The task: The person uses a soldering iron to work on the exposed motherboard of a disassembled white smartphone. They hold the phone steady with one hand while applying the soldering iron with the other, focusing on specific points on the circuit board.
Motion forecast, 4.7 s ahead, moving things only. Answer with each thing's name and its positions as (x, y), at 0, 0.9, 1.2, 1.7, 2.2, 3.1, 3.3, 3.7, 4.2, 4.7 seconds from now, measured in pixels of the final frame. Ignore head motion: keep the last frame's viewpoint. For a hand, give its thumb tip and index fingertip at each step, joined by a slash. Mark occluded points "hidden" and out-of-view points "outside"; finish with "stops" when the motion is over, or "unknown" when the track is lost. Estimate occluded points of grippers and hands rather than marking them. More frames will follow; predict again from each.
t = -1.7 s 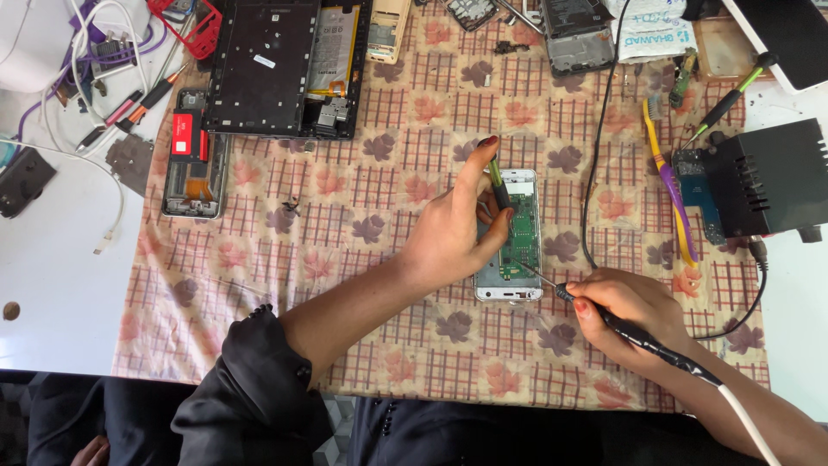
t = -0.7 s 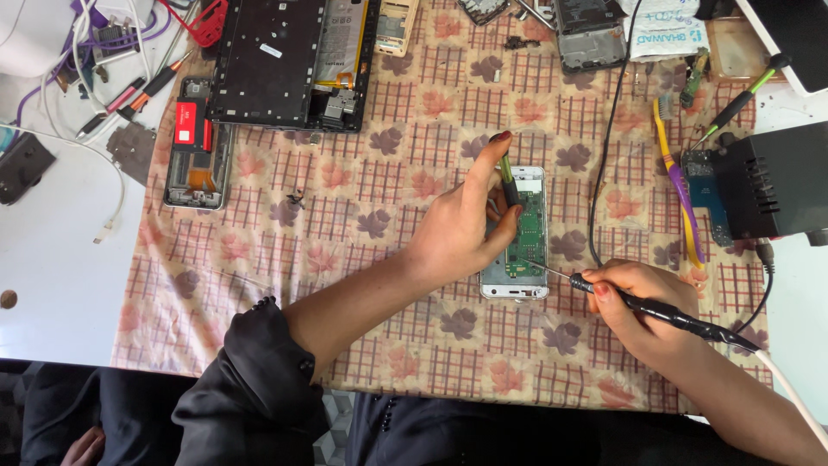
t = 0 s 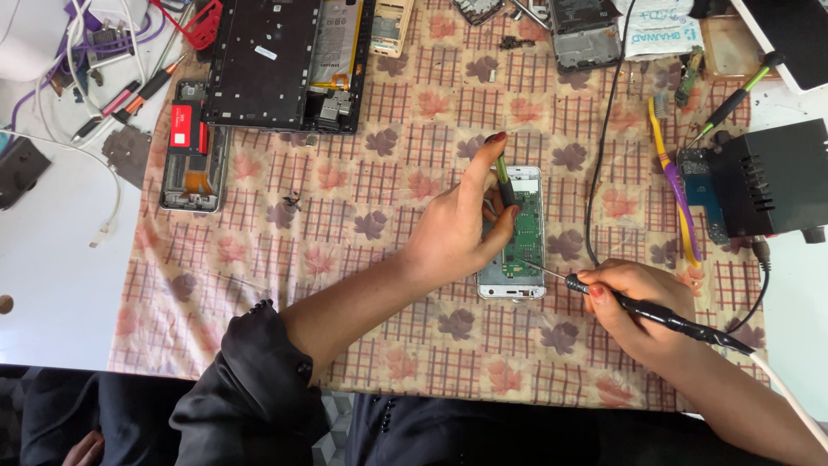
black soldering iron: (640, 308) (620, 338) (611, 342) (607, 346) (611, 346) (611, 344) (612, 344) (614, 346) (611, 343) (627, 321)
right hand: (592, 288)/(589, 280) (572, 306)/(576, 296) (570, 307)/(571, 297) (570, 311)/(570, 302) (571, 309)/(571, 300) (572, 310)/(571, 300) (572, 310)/(571, 300) (572, 310)/(571, 300) (571, 310)/(571, 300) (584, 295)/(584, 287)

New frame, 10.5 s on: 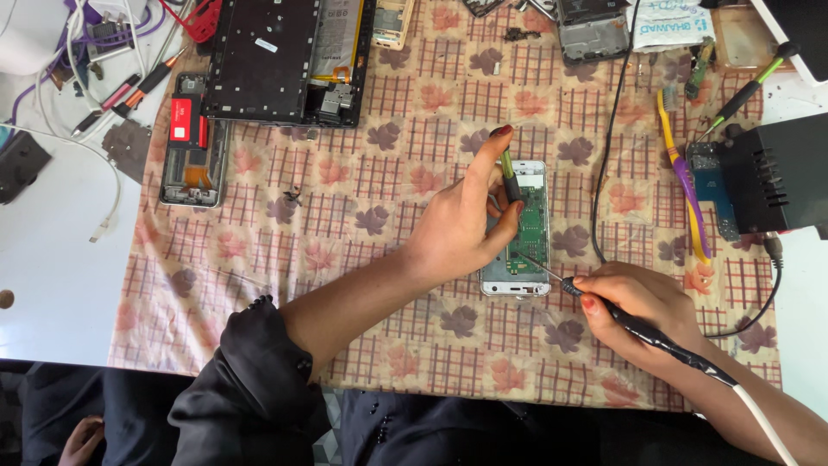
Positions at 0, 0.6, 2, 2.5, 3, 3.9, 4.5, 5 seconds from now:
black soldering iron: (625, 320) (645, 307) (619, 309) (621, 310) (616, 310) (605, 319) (621, 300) (619, 307)
green and black screwdriver: (510, 181) (496, 169) (500, 174) (502, 174) (502, 175) (503, 179) (505, 184) (507, 186)
left hand: (516, 210)/(498, 130) (504, 194)/(466, 112) (507, 201)/(487, 121) (509, 201)/(489, 124) (508, 202)/(490, 124) (509, 204)/(491, 127) (510, 211)/(495, 134) (510, 211)/(498, 137)
right hand: (582, 299)/(585, 285) (594, 285)/(603, 266) (579, 292)/(574, 265) (580, 294)/(577, 268) (576, 293)/(574, 269) (572, 294)/(567, 273) (584, 287)/(578, 262) (578, 293)/(576, 267)

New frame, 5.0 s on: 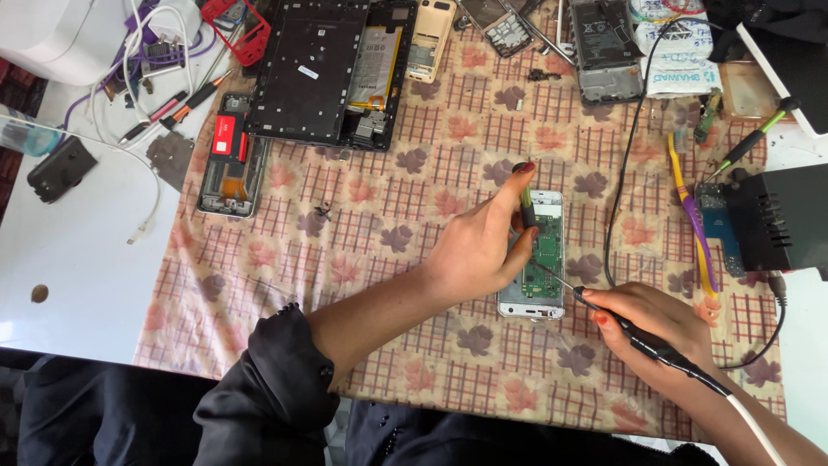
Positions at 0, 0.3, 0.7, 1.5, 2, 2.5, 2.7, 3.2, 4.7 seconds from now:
black soldering iron: (633, 333) (631, 333) (621, 342) (628, 341) (626, 341) (626, 340) (634, 338) (627, 345) (617, 341)
green and black screwdriver: (528, 211) (528, 213) (528, 213) (528, 209) (528, 209) (525, 207) (505, 191) (458, 248) (459, 220)
left hand: (529, 235)/(522, 165) (529, 236)/(522, 168) (528, 236)/(522, 166) (529, 233)/(521, 162) (528, 233)/(520, 162) (526, 233)/(515, 161) (512, 214)/(485, 141) (470, 198)/(461, 153) (477, 360)/(462, 302)
right hand: (593, 317)/(590, 292) (592, 316)/(590, 294) (589, 322)/(586, 299) (590, 323)/(588, 300) (590, 325)/(587, 302) (590, 324)/(586, 301) (594, 323)/(590, 300) (589, 328)/(584, 305) (584, 328)/(578, 305)

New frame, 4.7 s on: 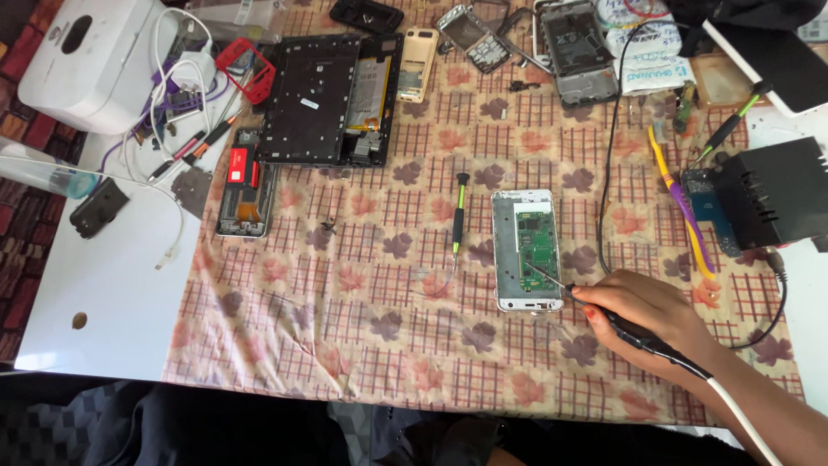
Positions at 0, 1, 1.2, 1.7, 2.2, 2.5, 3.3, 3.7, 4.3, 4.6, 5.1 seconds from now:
black soldering iron: (620, 324) (618, 329) (622, 325) (624, 326) (629, 321) (626, 315) (627, 330) (625, 334) (633, 329) (633, 325) (642, 305)
green and black screwdriver: (458, 220) (458, 220) (458, 220) (458, 220) (458, 220) (455, 230) (510, 215) (522, 224) (509, 215) stops
left hand: (482, 347)/(463, 292) (493, 375)/(485, 338) (490, 379)/(484, 344) (465, 357)/(462, 332) (460, 208)/(441, 168) (468, 211)/(465, 164) (507, 216)/(489, 177) (523, 238)/(503, 201) (513, 230)/(493, 193) stops
right hand: (587, 314)/(578, 292) (587, 314)/(578, 292) (589, 312)/(581, 288) (594, 312)/(585, 292) (593, 310)/(588, 289) (594, 305)/(588, 285) (595, 314)/(589, 292) (594, 316)/(584, 294) (597, 310)/(592, 292) (597, 314)/(594, 291) (608, 297)/(599, 280)

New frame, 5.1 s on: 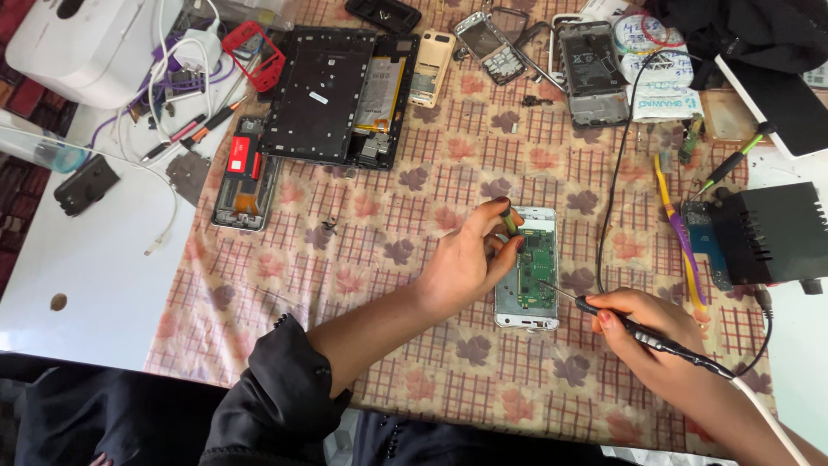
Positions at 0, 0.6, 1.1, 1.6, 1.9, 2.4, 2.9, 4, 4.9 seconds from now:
black soldering iron: (637, 331) (632, 299) (650, 302) (636, 313) (637, 311) (634, 314) (630, 317) (609, 340) (595, 356)
right hand: (603, 320)/(596, 302) (585, 286)/(586, 274) (610, 287)/(603, 278) (597, 296)/(595, 286) (596, 295)/(597, 283) (594, 297)/(594, 285) (593, 300)/(592, 288) (573, 316)/(578, 299) (564, 331)/(564, 312)

